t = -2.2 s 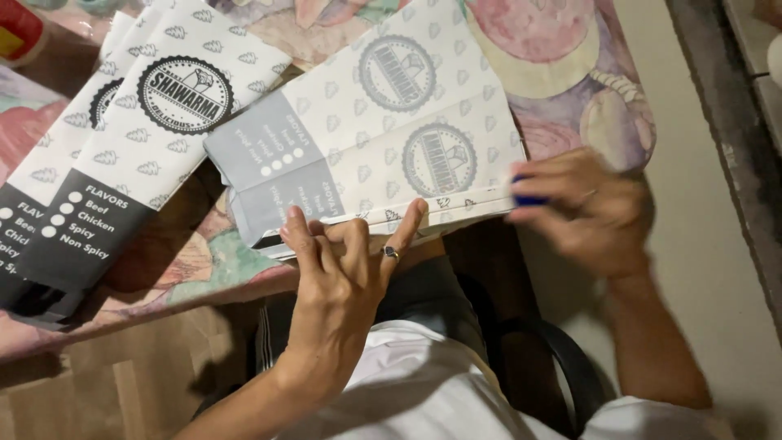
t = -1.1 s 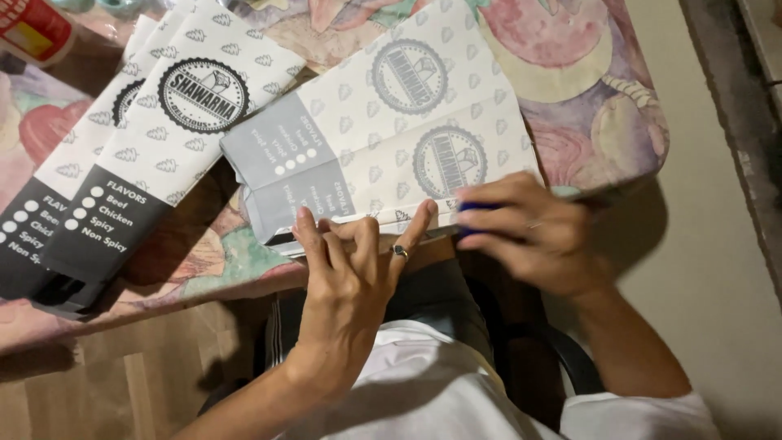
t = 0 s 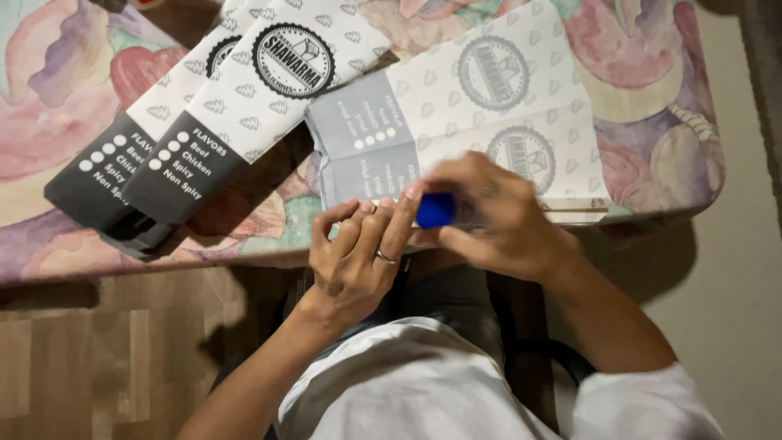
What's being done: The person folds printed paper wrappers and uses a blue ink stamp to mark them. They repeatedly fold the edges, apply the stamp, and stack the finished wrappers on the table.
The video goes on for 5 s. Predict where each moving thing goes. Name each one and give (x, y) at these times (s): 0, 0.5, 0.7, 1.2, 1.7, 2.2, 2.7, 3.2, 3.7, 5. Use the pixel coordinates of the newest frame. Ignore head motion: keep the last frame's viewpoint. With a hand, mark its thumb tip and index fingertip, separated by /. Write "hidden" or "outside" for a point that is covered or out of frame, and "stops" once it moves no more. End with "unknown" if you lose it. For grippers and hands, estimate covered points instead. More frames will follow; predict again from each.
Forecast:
round blue stamp: (435, 209) (416, 207) (449, 211) (384, 193) (412, 202) (299, 183) (288, 184) stops
printed shawarma paper wrapper: (462, 134) (466, 138) (463, 136) (465, 132) (463, 135) (464, 132) (461, 134) (462, 139) (459, 120) (465, 157)
left hand: (391, 208)/(411, 195) (443, 225)/(427, 201) (460, 227)/(457, 204) (398, 236)/(393, 208) (427, 231)/(414, 207) (304, 202)/(300, 175) (367, 225)/(351, 218) (395, 217)/(413, 205) (416, 213)/(420, 191) (442, 232)/(417, 194)
right hand: (438, 218)/(430, 180) (471, 218)/(468, 209) (467, 222)/(469, 213) (469, 213)/(470, 212) (471, 214)/(470, 212) (462, 223)/(466, 210) (471, 209)/(466, 206) (467, 217)/(474, 209) (455, 186)/(468, 196) (461, 189)/(460, 187)

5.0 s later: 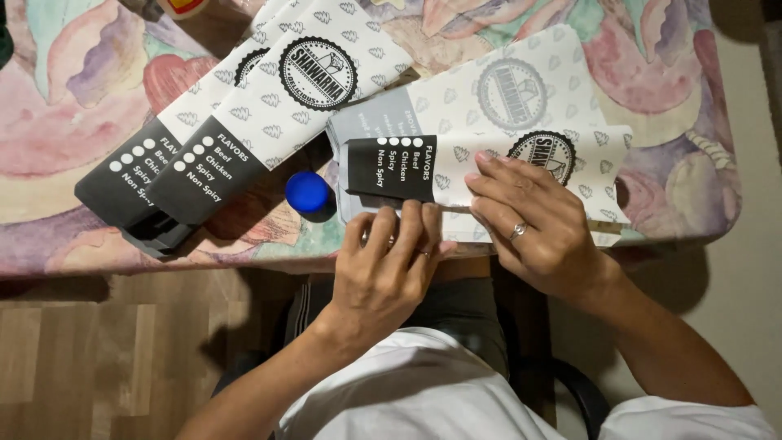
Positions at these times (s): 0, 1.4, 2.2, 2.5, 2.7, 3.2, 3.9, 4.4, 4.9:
printed shawarma paper wrapper: (483, 174) (485, 166) (490, 165) (486, 164) (484, 165) (488, 169) (487, 170) (493, 172) (504, 166)
left hand: (456, 247)/(433, 207) (409, 191)/(395, 208) (395, 187)/(406, 192) (409, 192)/(400, 199) (397, 195)/(425, 190) (419, 198)/(438, 193) (448, 211)/(465, 199) (467, 241)/(509, 197) (462, 257)/(503, 232)
right hand: (477, 204)/(476, 202) (571, 221)/(567, 216) (578, 219)/(584, 209) (580, 221)/(578, 216) (577, 220)/(577, 219) (602, 216)/(583, 221) (594, 226)/(586, 222) (608, 253)/(566, 222) (300, 223)/(298, 193)

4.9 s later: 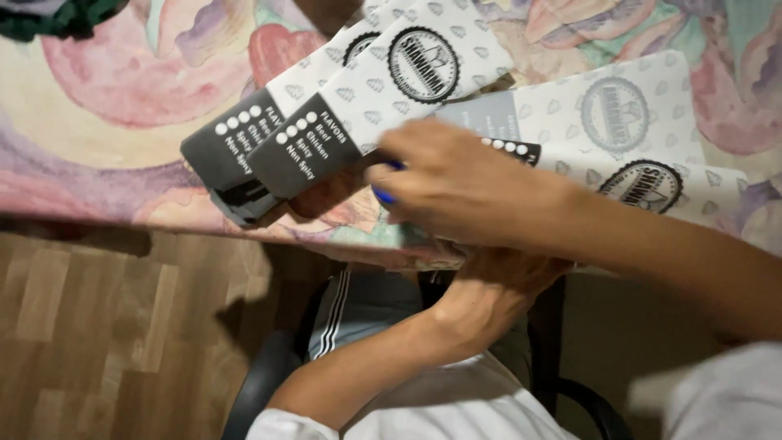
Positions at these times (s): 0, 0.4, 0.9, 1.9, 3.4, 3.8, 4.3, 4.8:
round blue stamp: (389, 181) (547, 158) (446, 133) (463, 141) hidden hidden (748, 223) (738, 224)
printed shawarma paper wrapper: (589, 186) (586, 190) (593, 180) (591, 196) (599, 198) (603, 197) (627, 201) (622, 154)
left hand: (527, 269)/(577, 252) (528, 269)/(579, 241) (529, 274)/(586, 245) (523, 276)/(586, 250) (503, 261)/(588, 242) (524, 250)/(600, 234) (552, 231)/(558, 223) (603, 164)/(546, 171)
right hand: (385, 212)/(392, 184) (542, 196)/(538, 159) (448, 156)/(432, 142) (464, 154)/(451, 152) (508, 165)/(498, 165) (668, 185)/(667, 164) (708, 212)/(729, 203) (718, 217)/(725, 202)

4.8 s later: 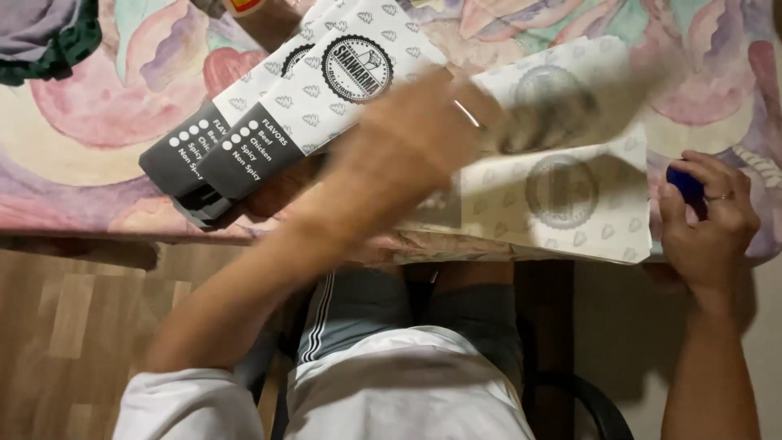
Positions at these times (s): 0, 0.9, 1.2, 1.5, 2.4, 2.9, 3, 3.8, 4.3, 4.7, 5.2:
printed shawarma paper wrapper: (513, 116) (287, 102) (286, 100) stops
printed shawarma paper wrapper: (519, 165) (519, 165) (519, 165) (519, 165) (513, 146) stops
left hand: (515, 131)/(472, 146) (290, 160)/(254, 87) (292, 172)/(251, 75) (324, 189)/(315, 84) (454, 222)/(445, 210) (454, 215)/(445, 210) (454, 215)/(447, 207) (447, 222)/(450, 208) (460, 218)/(454, 207) (459, 221)/(452, 211) (432, 213)/(439, 205)
right hand: (675, 182)/(678, 166) (668, 180)/(687, 162) (667, 178)/(688, 159) (649, 194)/(665, 184) (542, 242)/(546, 225) (549, 234)/(553, 228) (552, 229)/(557, 230) (536, 233)/(543, 227) (534, 231)/(542, 225) (534, 214)/(545, 221) (490, 216)/(489, 216)

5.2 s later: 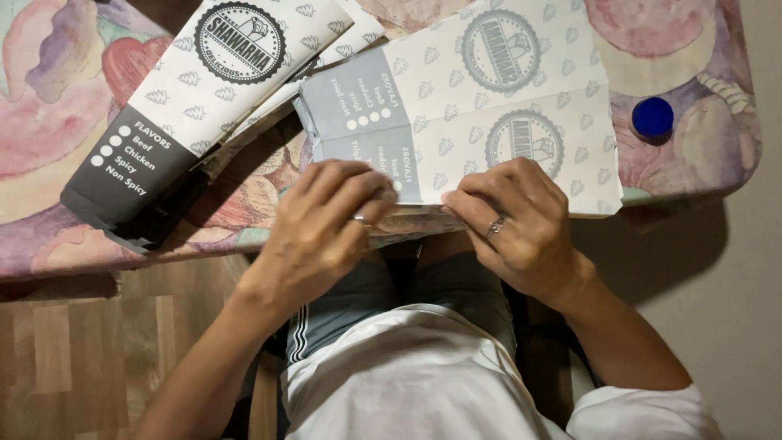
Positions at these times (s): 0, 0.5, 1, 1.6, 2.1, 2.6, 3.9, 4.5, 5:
left hand: (387, 200)/(394, 190) (370, 199)/(350, 195) (364, 186)/(336, 187) (358, 174)/(320, 182) (389, 204)/(406, 188) (378, 211)/(460, 188) (360, 203)/(473, 186) (373, 196)/(478, 181) (367, 201)/(479, 182)
right hand: (450, 193)/(449, 193) (454, 192)/(448, 190) (439, 190)/(448, 189) (438, 188)/(443, 189) (499, 189)/(509, 190) (496, 197)/(503, 190) (643, 147)/(663, 138) (596, 220)/(642, 171) (568, 211)/(605, 167)

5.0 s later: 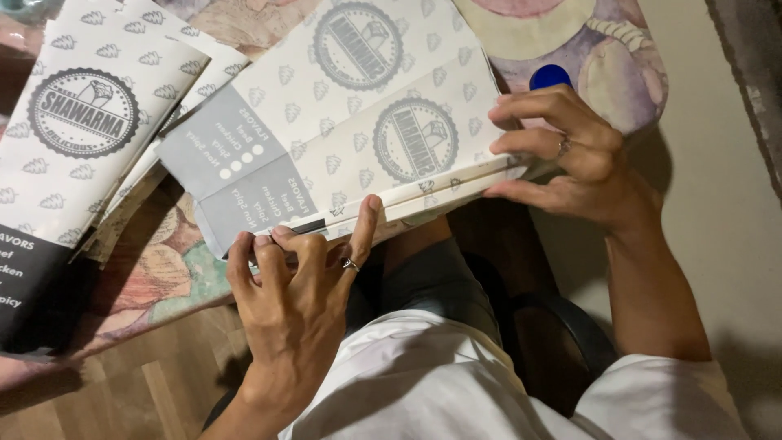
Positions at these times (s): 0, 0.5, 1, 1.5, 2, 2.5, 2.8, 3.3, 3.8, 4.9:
round blue stamp: (551, 82) (555, 85) (405, 205) (423, 197) (420, 191) (294, 236) (286, 236) (195, 266) (121, 265) (133, 256)
printed shawarma paper wrapper: (338, 122) (339, 121) (338, 123) (334, 126) (328, 125) (317, 137) (315, 135) (318, 131) (324, 130) (316, 136)
left hand: (268, 245)/(369, 199) (276, 236)/(366, 195) (284, 240)/(360, 198) (278, 241)/(360, 197) (321, 243)/(352, 204) (295, 254)/(318, 220) (339, 252)/(302, 215) (239, 249)/(204, 233) (175, 246)/(142, 229) (262, 232)/(260, 225)
right hand: (481, 197)/(498, 146) (529, 91)/(537, 62) (391, 238)/(376, 205) (411, 226)/(405, 202) (412, 213)/(404, 189) (302, 242)/(270, 190) (369, 224)/(360, 206) (370, 223)/(365, 203) (367, 235)/(357, 209) (355, 198)/(361, 216)

